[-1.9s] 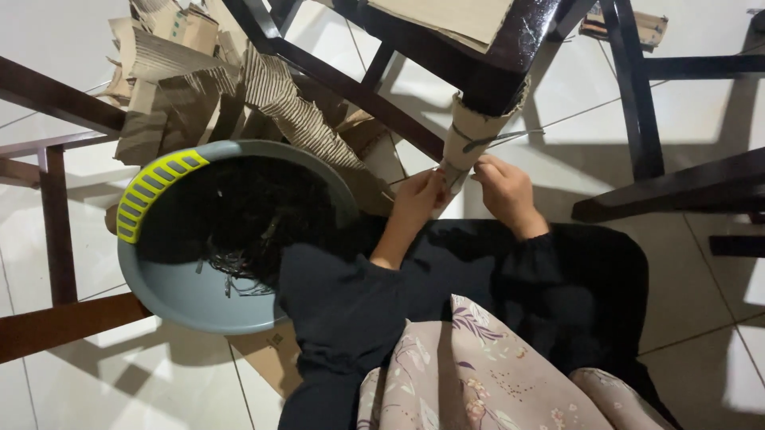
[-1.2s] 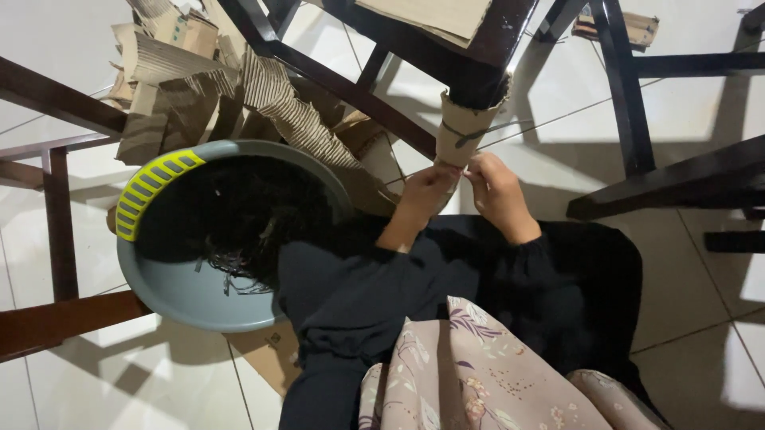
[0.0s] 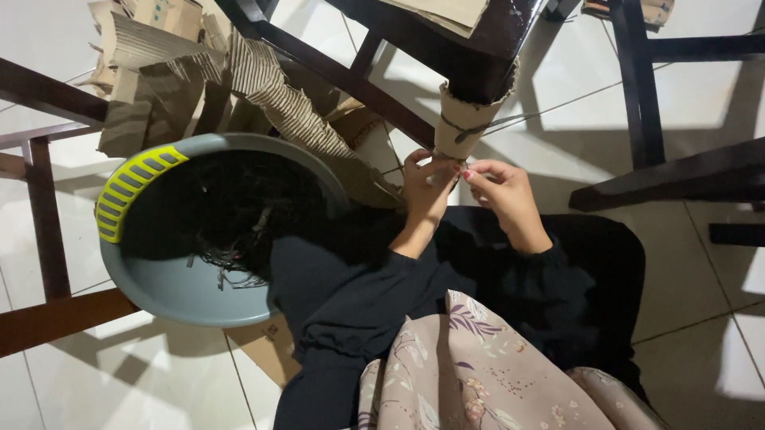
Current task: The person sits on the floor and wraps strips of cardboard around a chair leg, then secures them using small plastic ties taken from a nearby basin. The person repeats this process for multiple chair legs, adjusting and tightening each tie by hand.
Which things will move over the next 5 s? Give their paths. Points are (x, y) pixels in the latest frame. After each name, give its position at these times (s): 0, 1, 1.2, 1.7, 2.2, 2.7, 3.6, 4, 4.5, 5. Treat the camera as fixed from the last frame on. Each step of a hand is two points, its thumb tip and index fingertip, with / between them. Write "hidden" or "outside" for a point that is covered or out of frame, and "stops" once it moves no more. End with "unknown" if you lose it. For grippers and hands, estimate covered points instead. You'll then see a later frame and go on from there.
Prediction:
left hand: (459, 167)/(456, 162) (465, 168)/(457, 161) (463, 168)/(457, 162) (467, 170)/(460, 164) (460, 170)/(457, 162) (454, 173)/(454, 167) (449, 170)/(448, 166) (446, 166)/(443, 165) (381, 250)/(384, 235) (334, 330)/(344, 336)
right hand: (465, 174)/(465, 173) (459, 183)/(460, 179) (469, 177)/(469, 169) (469, 165)/(467, 160) (466, 166)/(465, 162) (465, 174)/(462, 165) (473, 162)/(467, 166) (485, 148)/(477, 153) (435, 215)/(427, 214) (378, 233)/(380, 240)

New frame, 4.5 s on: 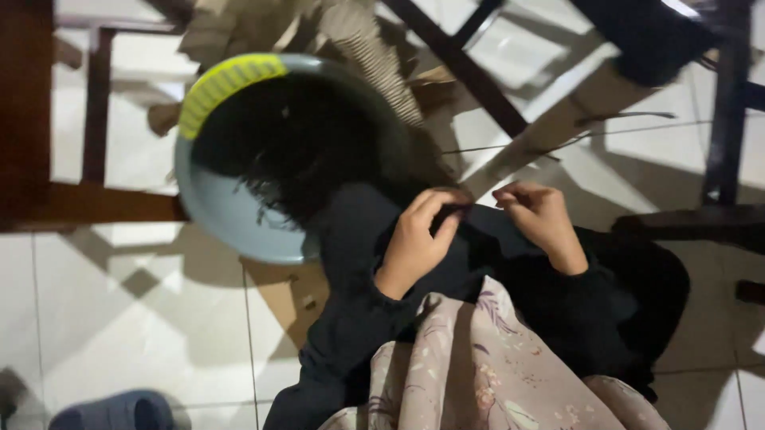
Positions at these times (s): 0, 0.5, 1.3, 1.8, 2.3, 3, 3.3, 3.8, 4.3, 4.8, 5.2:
long dark plastic tie: hidden hidden hidden hidden (347, 208) (391, 182) (546, 191) (610, 192) (592, 184) (586, 160) (597, 163)
thin black plastic tie: hidden hidden hidden hidden hidden (408, 181) (498, 168) (545, 185) (535, 197) (535, 208) (535, 208)
left hand: (458, 213)/(466, 199) (399, 277)/(412, 284) (339, 242)/(351, 246) (340, 224)/(329, 208) (344, 218)/(348, 211) (385, 172)/(385, 146) (548, 192)/(555, 166) (582, 165)/(592, 172) (582, 165)/(585, 174) (531, 161)/(501, 137) (548, 149)/(538, 149)
right hand: (503, 197)/(494, 196) (479, 190)/(473, 199) (376, 204)/(380, 203) (371, 175)/(366, 179) (377, 181)/(371, 184) (406, 195)/(390, 177) (555, 219)/(550, 223) (593, 228)/(600, 209) (564, 208)/(562, 198) (594, 186)/(583, 194) (625, 184)/(610, 184)

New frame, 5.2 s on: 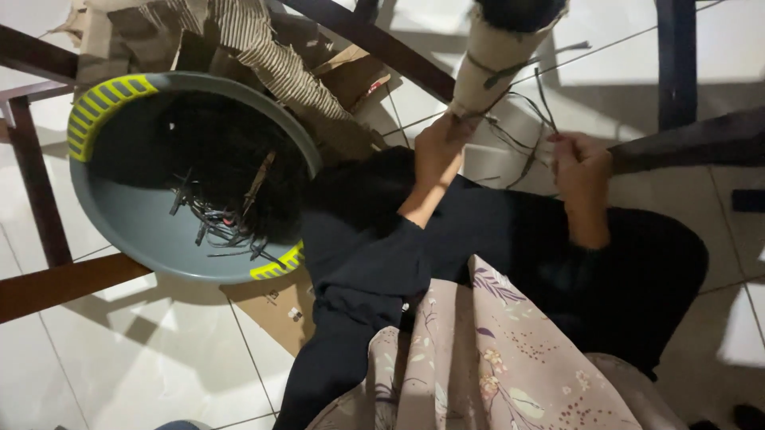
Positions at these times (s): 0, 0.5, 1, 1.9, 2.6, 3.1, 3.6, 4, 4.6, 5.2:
long dark plastic tie: (526, 125) (525, 144) (514, 150) (492, 133) (505, 138) (503, 148) (491, 148) (475, 144) stops
left hand: (469, 125)/(462, 126) (469, 139)/(459, 113) (461, 117)/(463, 94) (450, 145)/(450, 150) (470, 143)/(480, 149) (460, 151)/(492, 140) (466, 145)/(465, 139) (464, 147)/(462, 138) (467, 129)/(460, 126) (473, 131)/(464, 117)
right hand: (563, 140)/(548, 142) (547, 110)/(546, 110) (518, 99)/(517, 107) (510, 123)/(507, 122) (483, 158)/(482, 156) (476, 189)/(470, 170) (488, 153)/(484, 152) (477, 147)/(481, 140) (472, 151)/(467, 158) (472, 155)/(469, 151)

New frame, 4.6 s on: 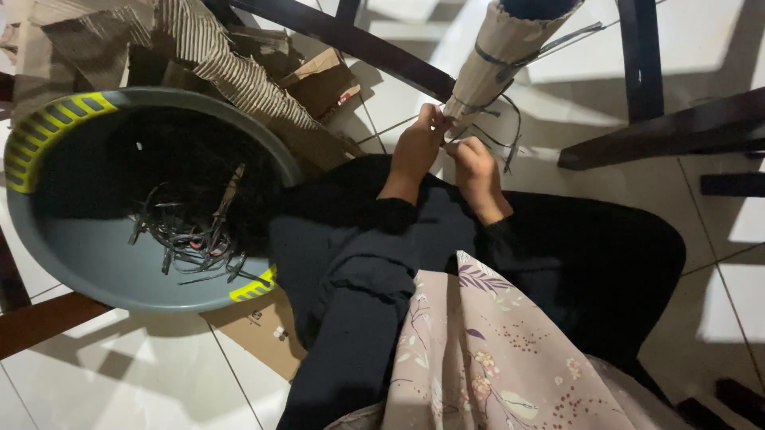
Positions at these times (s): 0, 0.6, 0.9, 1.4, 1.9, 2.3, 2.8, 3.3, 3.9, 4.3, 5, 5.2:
long dark plastic tie: (451, 139) (452, 134) (451, 141) (454, 142) (445, 137) (443, 138) (445, 133) (458, 131) (461, 133) (466, 138) stops
left hand: (445, 124)/(438, 121) (451, 127)/(441, 112) (432, 120)/(415, 116) (426, 135)/(434, 135) (419, 126)/(420, 123) (424, 126)/(424, 121) (420, 121)/(415, 115) (441, 108)/(444, 131) (454, 133)/(449, 133) (461, 130)/(456, 129) (463, 135)/(457, 126) (465, 138)/(461, 128)
right hand: (452, 147)/(447, 154) (452, 151)/(448, 147) (461, 155)/(455, 152) (465, 148)/(463, 143) (458, 161)/(453, 159) (459, 165)/(448, 168) (479, 159)/(475, 161) (475, 135)/(474, 141) (476, 139)/(471, 143) (475, 131)/(473, 136) (462, 144)/(458, 146) (460, 141)/(461, 143)

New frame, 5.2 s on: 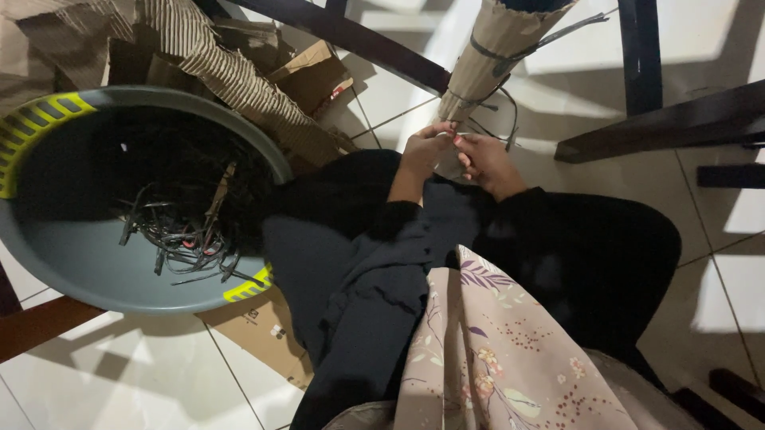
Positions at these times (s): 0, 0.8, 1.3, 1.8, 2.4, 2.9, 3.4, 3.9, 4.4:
left hand: (458, 133)/(454, 122) (449, 132)/(448, 127) (450, 134)/(448, 126) (450, 136)/(450, 122) (452, 131)/(446, 126) (449, 132)/(445, 128) (446, 131)/(443, 122) (438, 125)/(435, 124) (436, 131)/(430, 126)
right hand: (453, 137)/(454, 138) (463, 131)/(461, 130) (454, 124)/(459, 123) (455, 135)/(456, 128) (451, 136)/(449, 124) (454, 128)/(454, 126) (449, 132)/(455, 129) (472, 129)/(468, 130) (501, 144)/(498, 146)

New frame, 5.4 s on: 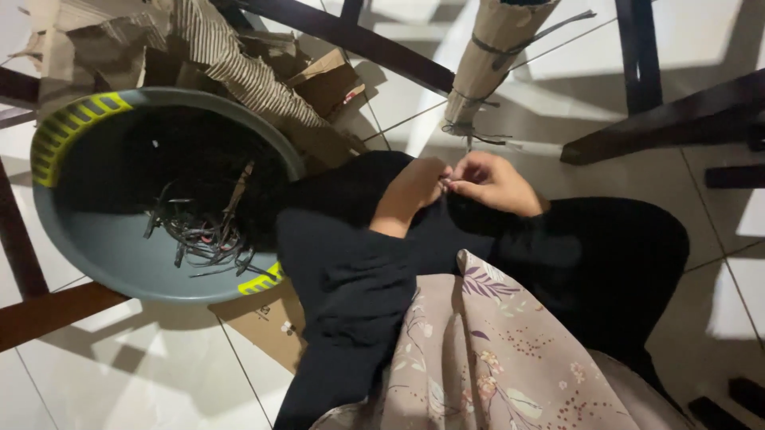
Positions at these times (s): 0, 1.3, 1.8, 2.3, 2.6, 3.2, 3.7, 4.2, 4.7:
dark wooden chair wrapped in cardboard: (418, 12) (418, 12) outside outside outside outside outside outside outside
thin black plastic tie: (446, 180) (425, 157) (344, 72) (368, 59) (387, 72) (410, 89) (438, 92) (453, 90) (452, 122)
left hand: (449, 179)/(448, 178) (397, 163)/(410, 162) (353, 74)/(356, 53) (377, 64)/(374, 59) (394, 71)/(394, 71) (422, 89)/(420, 91) (454, 92)/(453, 97) (469, 86)/(464, 107) (449, 132)/(459, 146)
right hand: (451, 189)/(452, 182) (443, 174)/(434, 179) (388, 50)/(379, 29) (394, 73)/(400, 44) (412, 85)/(417, 56) (442, 93)/(446, 69) (474, 104)/(480, 68) (508, 93)/(498, 64) (453, 145)/(448, 126)

